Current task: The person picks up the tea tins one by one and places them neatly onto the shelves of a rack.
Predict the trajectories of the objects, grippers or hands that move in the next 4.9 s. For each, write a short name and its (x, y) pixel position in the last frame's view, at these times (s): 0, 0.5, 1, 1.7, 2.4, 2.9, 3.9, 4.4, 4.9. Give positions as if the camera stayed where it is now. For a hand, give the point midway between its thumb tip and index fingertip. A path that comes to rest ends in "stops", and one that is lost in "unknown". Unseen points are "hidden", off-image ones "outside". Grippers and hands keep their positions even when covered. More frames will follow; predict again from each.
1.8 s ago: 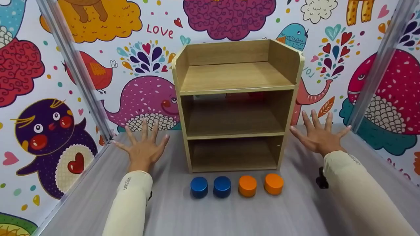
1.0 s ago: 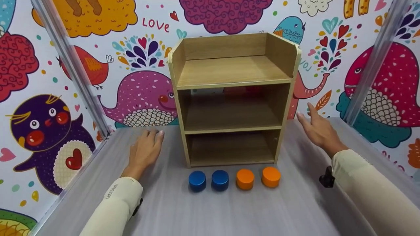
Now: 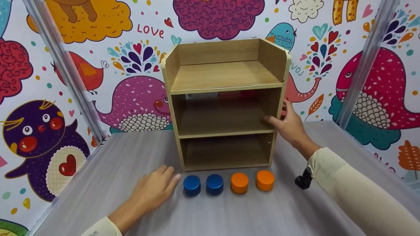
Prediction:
left hand: (177, 178) (184, 187) (181, 189) (180, 186) (184, 182) (190, 181) (196, 185) stops
right hand: (272, 110) (269, 114) (269, 117) stops

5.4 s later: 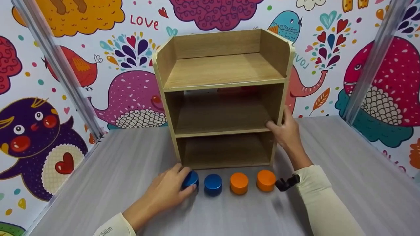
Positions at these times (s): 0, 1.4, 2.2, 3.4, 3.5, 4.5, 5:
blue round tea tin: (190, 181) (190, 140) (182, 112) (179, 79) (180, 78) (185, 72) (184, 73)
left hand: (193, 182) (195, 140) (187, 110) (183, 76) (183, 76) (188, 70) (187, 71)

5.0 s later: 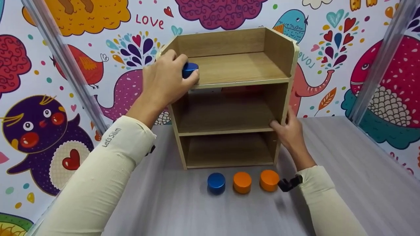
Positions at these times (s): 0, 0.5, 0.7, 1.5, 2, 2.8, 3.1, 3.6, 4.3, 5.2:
left hand: (191, 70) (192, 70) (192, 69) (191, 68) (188, 74) (209, 137) (211, 146) (217, 163) (222, 176) (222, 184)

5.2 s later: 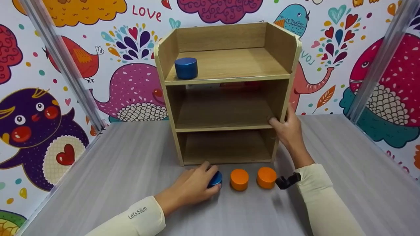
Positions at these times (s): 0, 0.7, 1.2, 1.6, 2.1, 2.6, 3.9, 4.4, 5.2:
blue round tea tin: (214, 180) (214, 180) (217, 176) (216, 172) (213, 162) (214, 158) (216, 139) (215, 133) (215, 124)
left hand: (219, 181) (220, 182) (223, 177) (222, 171) (221, 162) (220, 158) (222, 139) (222, 133) (222, 123)

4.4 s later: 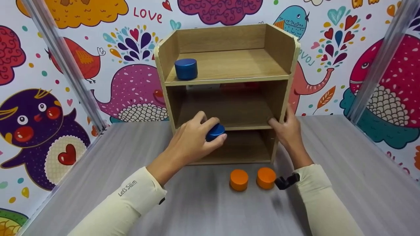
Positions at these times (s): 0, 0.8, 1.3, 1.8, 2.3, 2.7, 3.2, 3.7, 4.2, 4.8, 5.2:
blue round tea tin: (215, 133) (214, 124) (213, 116) (209, 102) (212, 88) (217, 78) (217, 72) (218, 67) stops
left hand: (222, 133) (222, 123) (221, 116) (217, 101) (221, 87) (226, 78) (227, 72) (225, 66) (224, 64) stops

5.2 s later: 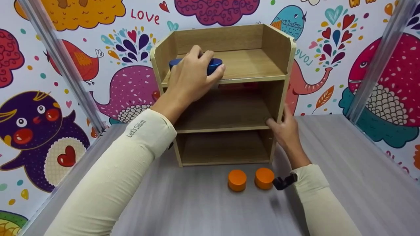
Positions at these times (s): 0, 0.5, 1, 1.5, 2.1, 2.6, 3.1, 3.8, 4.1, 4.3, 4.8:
left hand: (219, 63) (214, 60) (206, 56) (222, 96) (237, 138) (243, 162) (241, 177) (242, 181) stops

